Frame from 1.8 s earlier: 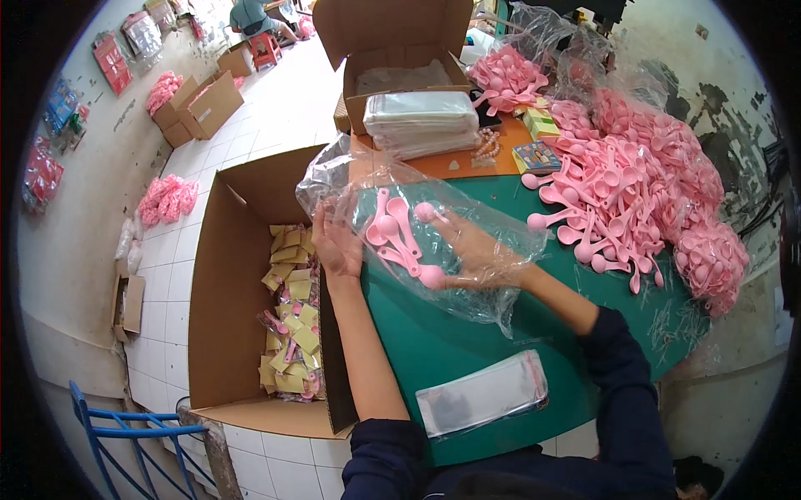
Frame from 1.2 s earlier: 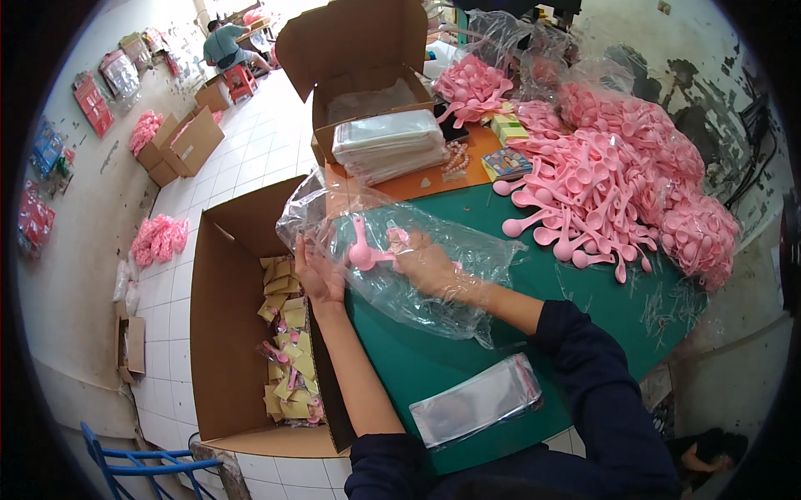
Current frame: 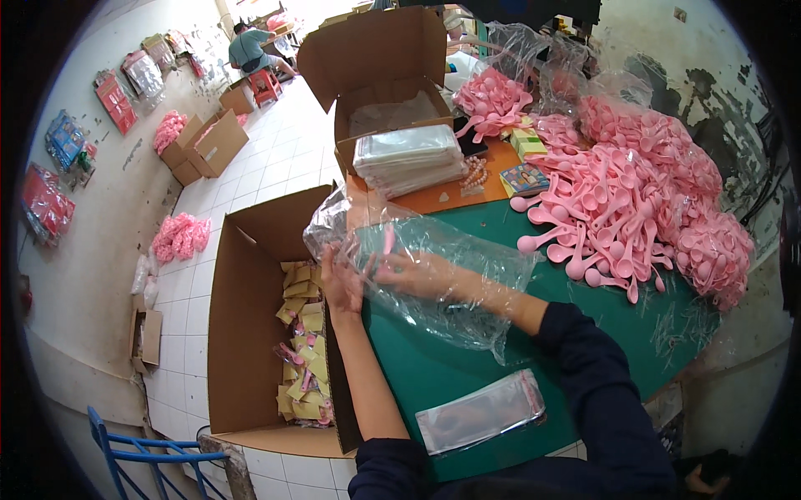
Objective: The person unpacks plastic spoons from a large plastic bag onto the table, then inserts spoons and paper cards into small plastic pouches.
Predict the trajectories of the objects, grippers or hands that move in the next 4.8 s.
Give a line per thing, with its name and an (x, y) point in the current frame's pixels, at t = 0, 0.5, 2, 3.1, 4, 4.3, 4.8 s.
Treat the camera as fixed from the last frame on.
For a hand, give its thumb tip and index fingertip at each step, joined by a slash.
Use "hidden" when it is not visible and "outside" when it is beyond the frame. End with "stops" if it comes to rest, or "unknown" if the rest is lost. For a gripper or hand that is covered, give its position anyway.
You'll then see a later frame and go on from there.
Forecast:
large clear plastic bag: (419, 269) (385, 270) (389, 273) (391, 279) (481, 185) (555, 260) (713, 170)
single pink plastic spoon: (388, 245) (495, 120) hidden hidden hidden hidden hidden
pile of pink spoons: (598, 210) (598, 210) (596, 247) (611, 253) (612, 263) stops
left hand: (322, 250)/(337, 238) (307, 271)/(304, 262) (301, 274)/(306, 261) (306, 271)/(304, 254) (357, 234)/(346, 215) (520, 298)/(514, 246) (480, 378)/(489, 351)
right hand: (403, 288)/(380, 277) (523, 133)/(519, 127) (564, 188)/(571, 179) (525, 239)/(524, 213) (540, 320)/(556, 233) (574, 250)/(577, 199) (691, 212)/(692, 196)

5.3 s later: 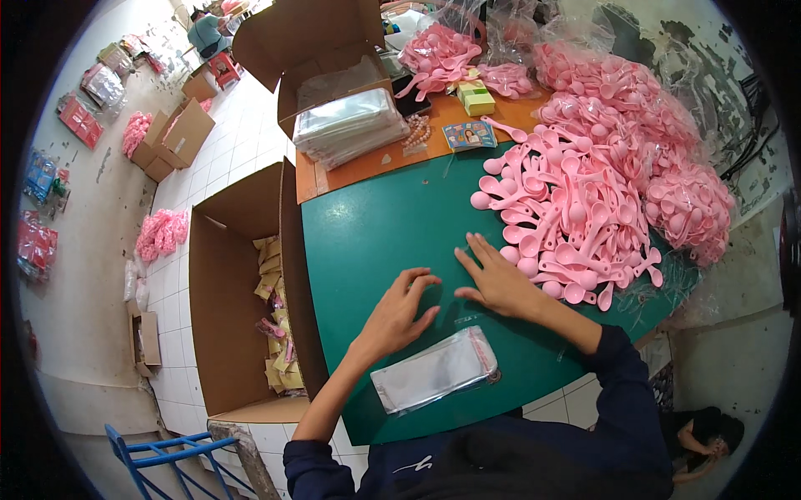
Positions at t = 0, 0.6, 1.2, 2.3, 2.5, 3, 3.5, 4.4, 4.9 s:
small clear plastic pouch: hidden hidden hidden (433, 369) (438, 368) (414, 349) (409, 250) (405, 273) (390, 239)
pink plastic spoon: hidden hidden hidden hidden hidden (496, 196) (479, 189) (421, 237) (395, 266)
left hand: (431, 310)/(432, 283) (406, 346)/(409, 330) (384, 345)/(385, 330) (451, 365)/(440, 340) (442, 359)/(437, 340) (426, 331)/(420, 323) (405, 246)/(408, 246) (409, 236)/(421, 227) (380, 216)/(404, 220)
right hand: (461, 290)/(460, 251) (532, 349)/(517, 331) (646, 282)/(639, 279) (480, 183)/(483, 182) (633, 155)/(632, 146) (504, 204)/(496, 195) (481, 183)/(470, 172) (439, 211)/(447, 186) (459, 123)/(461, 135)

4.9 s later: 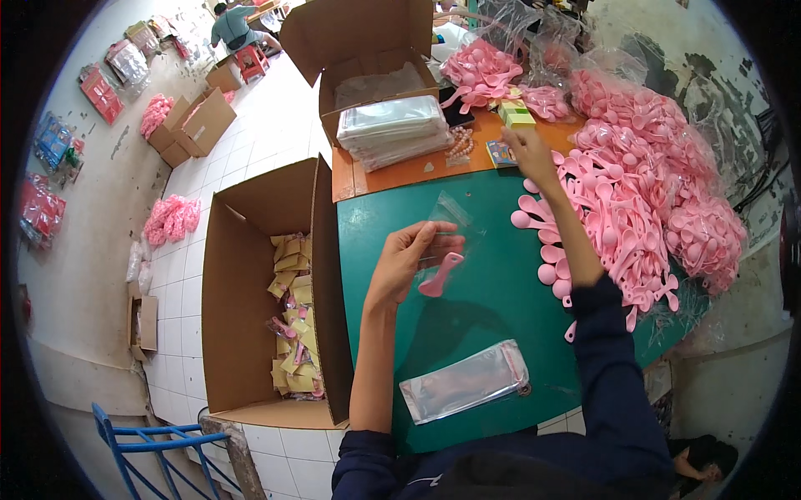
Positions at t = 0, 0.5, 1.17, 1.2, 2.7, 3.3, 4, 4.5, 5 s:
small clear plastic pouch: (441, 247) (439, 253) (442, 267) (443, 268) (450, 285) (465, 269) (471, 249) (456, 271) (451, 277)
pink plastic spoon: (441, 275) (429, 284) (432, 289) (432, 290) (443, 305) (463, 283) (468, 261) (463, 274) hidden
picture card with yellow back: (503, 151) (489, 159) (487, 243) (489, 244) (464, 273) (462, 259) (464, 244) (449, 250) (449, 260)
left hand: (432, 224)/(452, 231) (433, 229)/(451, 236) (443, 237)/(455, 250) (444, 237)/(455, 250) (463, 244)/(457, 238) (443, 276)/(443, 252) (440, 258)/(426, 228) (443, 296)/(422, 266) (434, 304)/(430, 284)
right hand: (507, 142)/(506, 155) (516, 157)/(517, 148) (516, 226)/(509, 215) (517, 227)/(510, 215) (488, 261)/(473, 243) (489, 252)/(491, 248) (488, 246)/(490, 232) (460, 274)/(452, 261) (455, 328)/(453, 313)

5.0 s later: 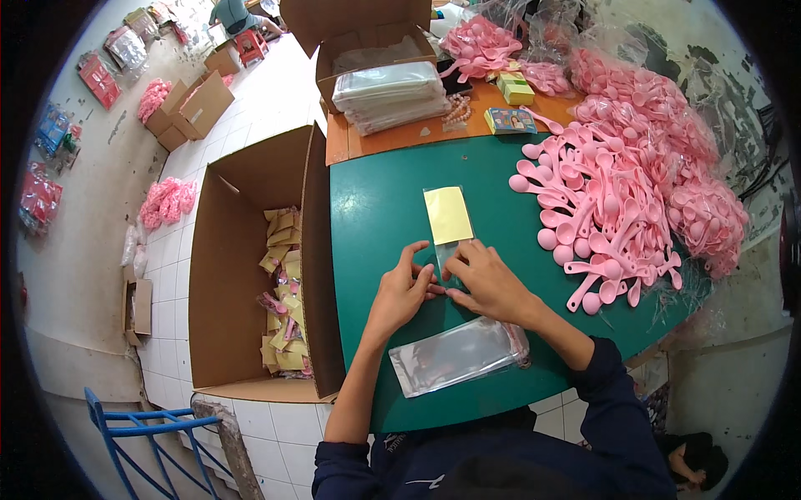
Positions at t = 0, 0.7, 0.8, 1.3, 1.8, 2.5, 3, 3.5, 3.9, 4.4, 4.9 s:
small clear plastic pouch: (451, 235) (451, 239) (449, 241) (456, 242) (458, 234) (457, 228) (448, 222) (393, 175) stops
pink plastic spoon: hidden hidden hidden (466, 254) (471, 247) (473, 249) (462, 244) (387, 195) stops
picture card with yellow back: (448, 215) (448, 223) (447, 225) (451, 223) (454, 220) (454, 221) (447, 215) (396, 169) stops
small clear plastic pouch: hidden hidden hidden hidden hidden hidden (458, 351) (463, 349) (478, 302) (464, 296) (473, 310)
pink plastic spoon: hidden hidden hidden hidden hidden hidden hidden (564, 185) (527, 228) (495, 244) (482, 316)
left hand: (432, 267)/(427, 247) (440, 268)/(435, 249) (443, 269)/(434, 244) (446, 265)/(448, 247) (441, 261)/(450, 256) (451, 259)/(441, 260) (434, 244)/(429, 227) (482, 329)/(478, 309) (473, 299)/(465, 294) (459, 280)/(454, 264) (473, 286)/(487, 292)
right hand: (453, 293)/(451, 276) (451, 299)/(453, 288) (451, 300)/(453, 289) (650, 222)/(650, 204) (477, 265)/(479, 249) (480, 243)/(482, 246) (483, 231)/(481, 219) (561, 192)/(562, 186) (541, 201)/(539, 190) (517, 222)/(518, 202) (547, 293)/(530, 261)

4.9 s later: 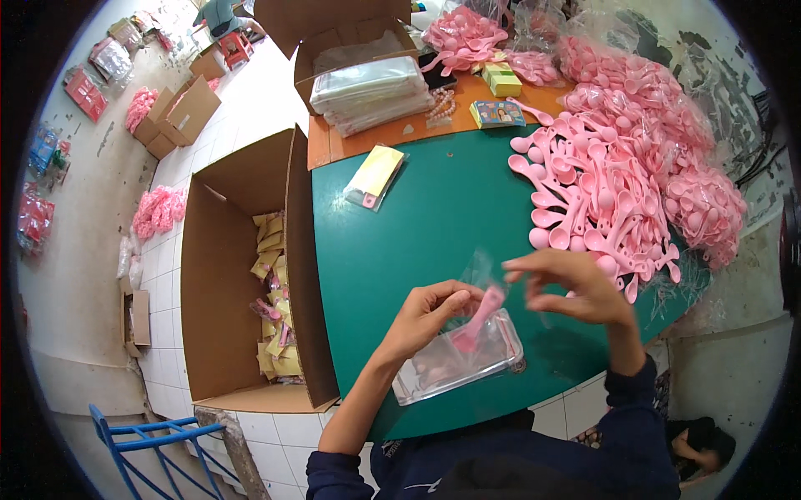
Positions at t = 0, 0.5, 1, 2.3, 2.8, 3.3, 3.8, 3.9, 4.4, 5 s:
small clear plastic pouch: (468, 312) (440, 297) (430, 263) (426, 259) (451, 260) (452, 264) (469, 260) (470, 237) (468, 193) (455, 226)
pink plastic spoon: (477, 320) (440, 304) (424, 284) (427, 276) (441, 271) (445, 278) (466, 278) (468, 251) hidden hidden
picture card with yellow back: (497, 112) (497, 112) (511, 108) (492, 212) (470, 259) (482, 258) (473, 250) (471, 228) (455, 188) (452, 211)
left hand: (466, 289)/(482, 294) (428, 276)/(442, 280) (411, 241)/(427, 247) (442, 227)/(451, 233) (454, 234)/(457, 237) (464, 241)/(464, 237) (454, 251)/(451, 219) (441, 250)/(443, 218) (435, 232)/(420, 203) (441, 259)/(430, 227)
right hand: (544, 297)/(527, 264) (537, 105)/(550, 115) (527, 100)/(530, 97) (521, 189)/(526, 179) (500, 228)/(506, 214) (510, 240)/(518, 220) (495, 243)/(504, 229) (494, 225)/(507, 216) (479, 216)/(485, 193) (456, 285)/(458, 272)

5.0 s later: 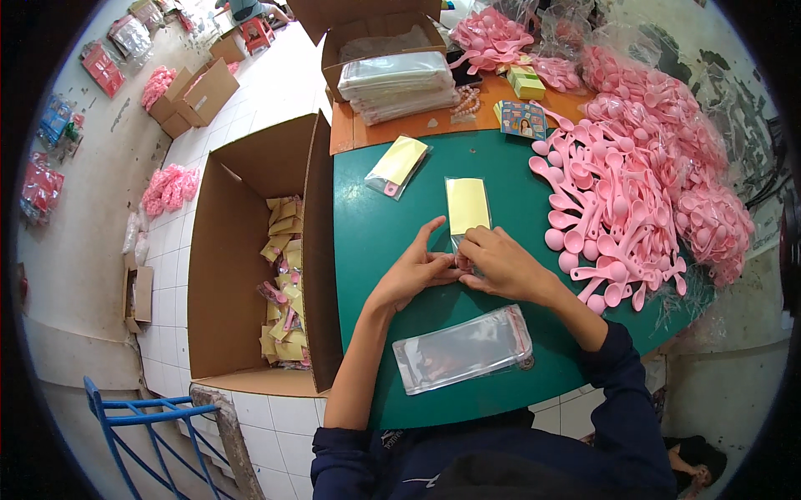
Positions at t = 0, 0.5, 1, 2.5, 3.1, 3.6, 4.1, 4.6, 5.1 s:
small clear plastic pouch: (468, 222) (466, 228) (465, 215) (432, 188) (422, 179) stops
pink plastic spoon: hidden (477, 241) (479, 233) (449, 208) (438, 200) stops
picture card with yellow back: (468, 206) (466, 207) (466, 197) (429, 182) (420, 173) stops
small clear plastic pouch: hidden hidden hidden (461, 350) (464, 337) (463, 320) (466, 296) (466, 264) (465, 267)
pink plastic spoon: hidden hidden hidden hidden (577, 185) (529, 297) (523, 297) (529, 215) (497, 252)
left hand: (452, 254)/(442, 223) (448, 252)/(445, 227) (443, 239)/(451, 235) (429, 219)/(423, 196) (486, 316)/(485, 299) (487, 305)/(486, 291) (476, 278)/(474, 270) (475, 270)/(465, 238) (480, 250)/(480, 233)
right hand: (466, 281)/(468, 267) (588, 233)/(588, 226) (479, 248)/(482, 223) (531, 203)/(536, 188) (561, 196)/(556, 190) (542, 307)/(521, 293) (535, 289)/(525, 287) (548, 207)/(556, 188) (515, 233)/(534, 212)

